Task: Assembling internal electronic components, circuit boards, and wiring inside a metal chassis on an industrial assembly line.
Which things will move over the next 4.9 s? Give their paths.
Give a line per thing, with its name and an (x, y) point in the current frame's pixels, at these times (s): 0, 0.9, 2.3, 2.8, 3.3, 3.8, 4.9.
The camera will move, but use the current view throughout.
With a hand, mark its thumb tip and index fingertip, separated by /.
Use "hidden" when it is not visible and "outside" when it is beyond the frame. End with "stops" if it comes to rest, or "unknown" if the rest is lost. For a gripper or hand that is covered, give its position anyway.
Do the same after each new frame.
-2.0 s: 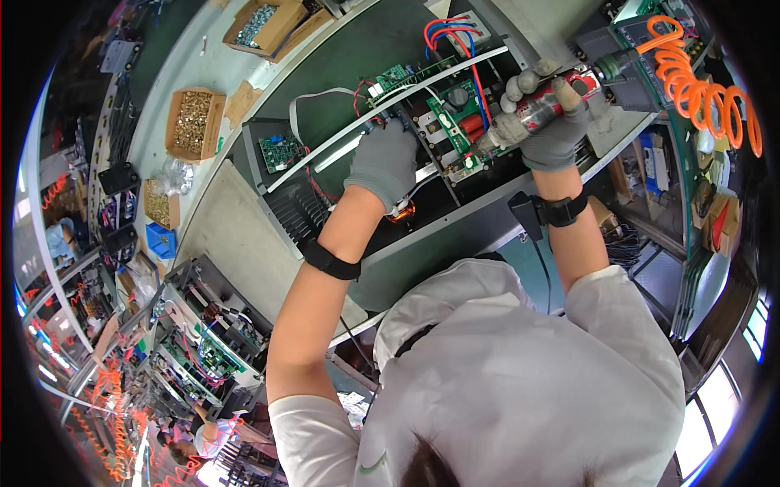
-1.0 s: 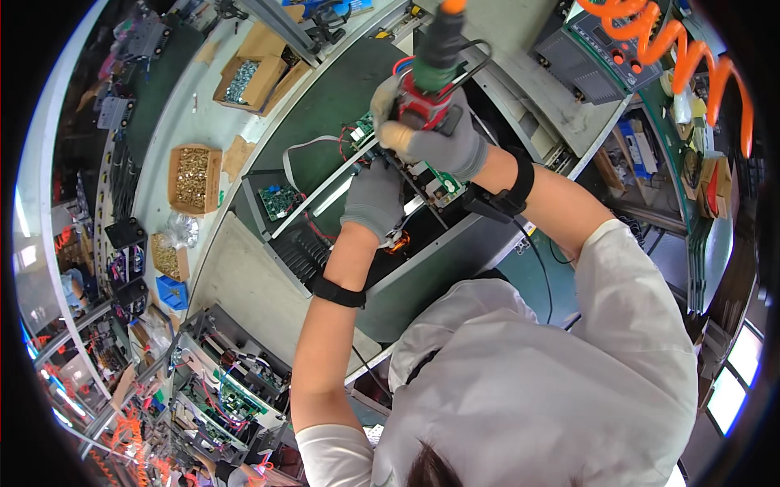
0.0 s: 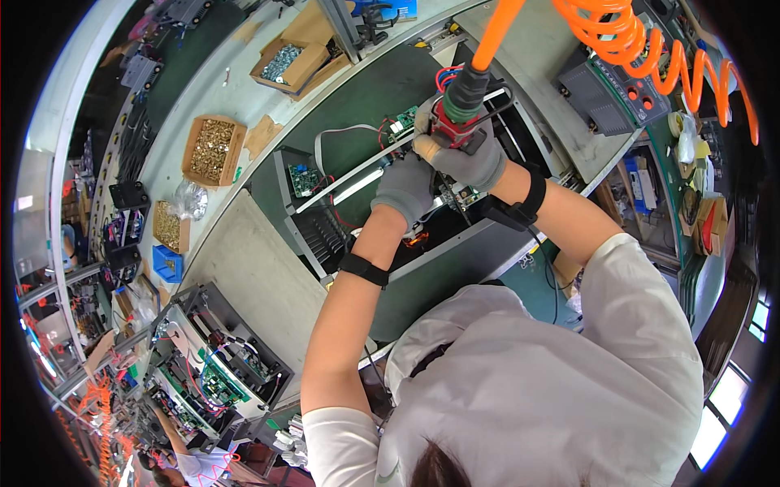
red and silver pneumatic screwdriver: (453, 122) (418, 122) (502, 95) (558, 125) (547, 134) stops
metal chassis with circuit boards: (414, 189) (421, 194) (420, 189) (422, 177) (438, 168) stops
left hand: (426, 182)/(421, 170) (417, 168)/(412, 155) (419, 170)/(411, 161) (417, 177)/(405, 167) (456, 196)/(431, 167) (444, 196)/(423, 175) (431, 205)/(416, 192)
right hand: (418, 148)/(421, 129) (412, 156)/(396, 113) (472, 114)/(468, 81) (567, 108)/(557, 89) (559, 122)/(546, 103) (557, 129)/(545, 105) (565, 131)/(556, 105)

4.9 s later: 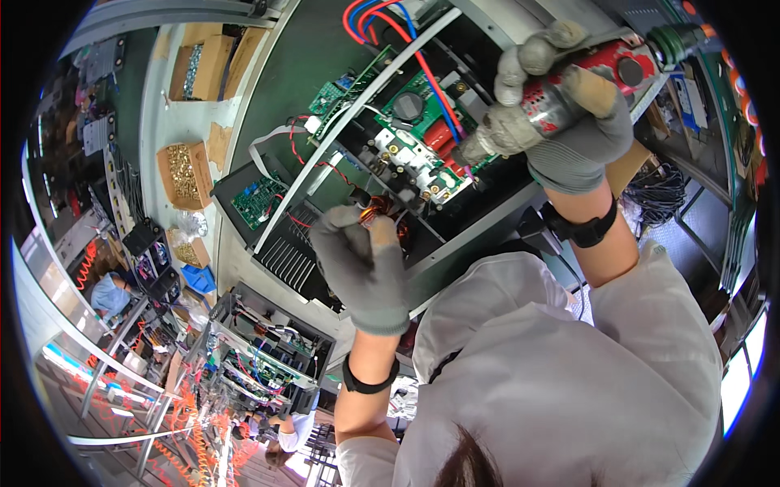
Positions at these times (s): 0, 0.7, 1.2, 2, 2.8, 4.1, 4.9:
red and silver pneumatic screwdriver: (558, 103) (619, 193) (525, 188) hidden hidden hidden (475, 265)
metal chassis with circuit boards: (384, 164) (387, 167) (379, 166) (327, 268) (302, 273) (266, 368) (318, 250)
left hand: (381, 224)/(356, 215) (431, 258)/(401, 253) (438, 257)/(419, 251) (301, 316)/(288, 301) (360, 299)/(353, 285) (345, 329)/(346, 297) (421, 261)/(402, 249)
right hand: (585, 88)/(560, 35) (629, 141)/(613, 137) (544, 172)/(542, 163) (480, 222)/(472, 190) (320, 272)/(314, 255) (261, 343)/(259, 324) (477, 152)/(437, 148)

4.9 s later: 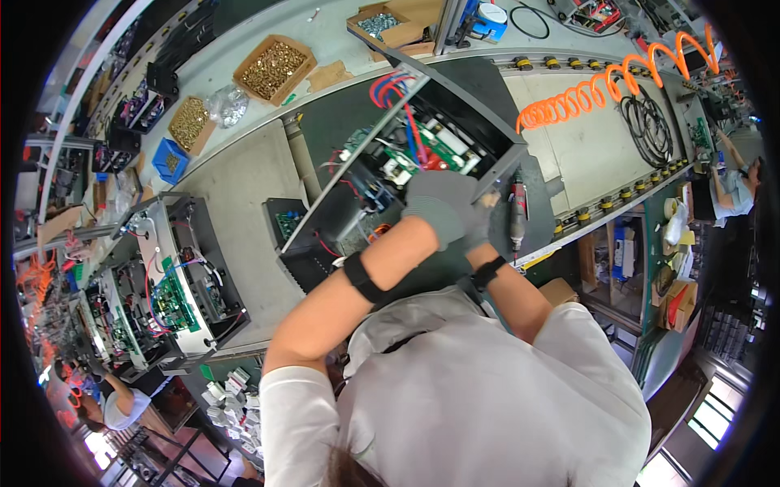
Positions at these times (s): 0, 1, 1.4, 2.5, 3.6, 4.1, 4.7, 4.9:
red and silver pneumatic screwdriver: (518, 214) (545, 201) (553, 197) (532, 250) (505, 221) stops
metal chassis with circuit boards: (396, 170) (420, 223) (402, 204) stops
left hand: (489, 199)/(463, 199) (432, 231)/(427, 222) (425, 225)/(416, 214) (461, 303)/(460, 296) (344, 378)/(348, 364) (300, 419)/(305, 407) (326, 429)/(324, 420) (329, 425)/(329, 416)
right hand: (496, 193)/(464, 186) (510, 233)/(526, 220) (541, 215)/(542, 203) (533, 232)/(529, 235) (429, 298)/(425, 291) (286, 352)/(284, 344) (184, 366)/(182, 360) (174, 356)/(169, 353)

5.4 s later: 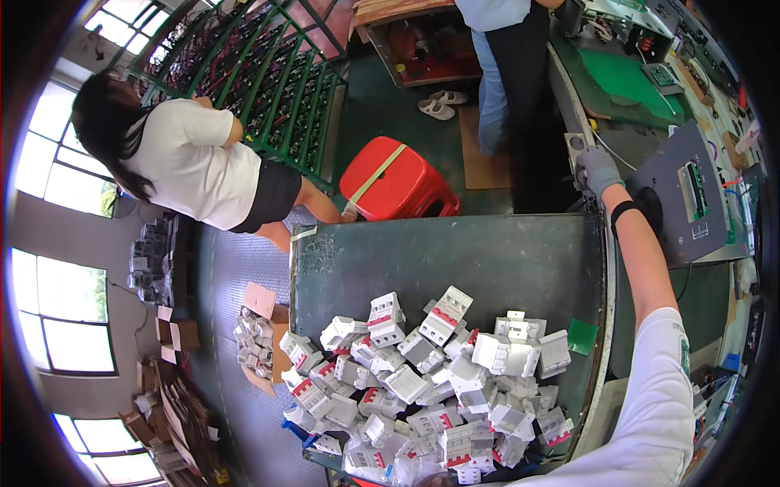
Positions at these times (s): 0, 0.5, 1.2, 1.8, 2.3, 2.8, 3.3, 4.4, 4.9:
left hand: (426, 469)/(431, 460) (436, 456)/(440, 447) (449, 462)/(457, 455) outside outside outside outside outside outside
right hand: (586, 168)/(582, 160) (588, 173)/(586, 166) (589, 178)/(586, 169) outside outside outside unknown

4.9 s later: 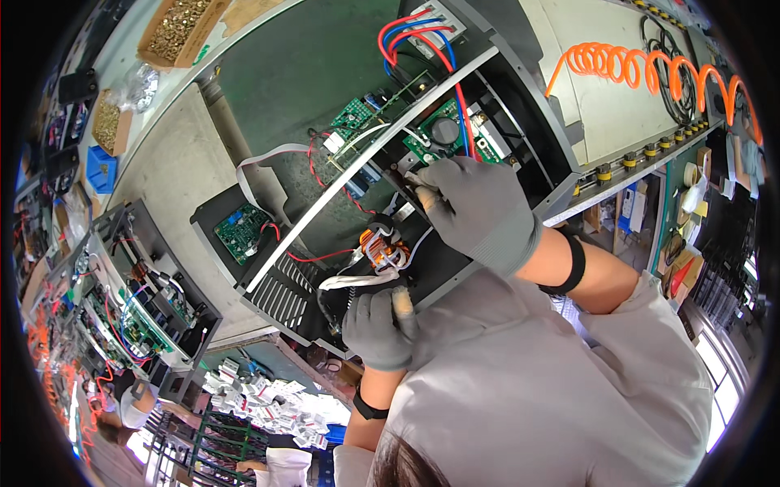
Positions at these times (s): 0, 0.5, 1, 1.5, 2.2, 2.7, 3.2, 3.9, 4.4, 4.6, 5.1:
right hand: (428, 194)/(438, 182) (430, 194)/(432, 182) (436, 191)/(435, 182) (433, 191)/(430, 188) (438, 192)/(437, 189) (445, 195)/(459, 192) (441, 193)/(441, 193) (444, 193)/(450, 189) (438, 193)/(435, 186) stops

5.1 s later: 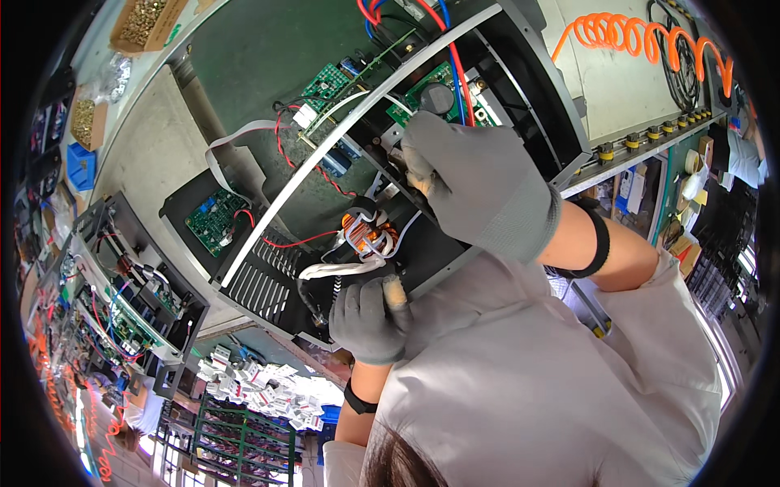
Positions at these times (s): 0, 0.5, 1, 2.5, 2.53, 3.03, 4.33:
right hand: (428, 172)/(430, 161) (429, 172)/(421, 155) (437, 176)/(427, 155) (441, 180)/(421, 156) (439, 176)/(417, 152) (415, 151)/(418, 141) (478, 162)/(486, 143)

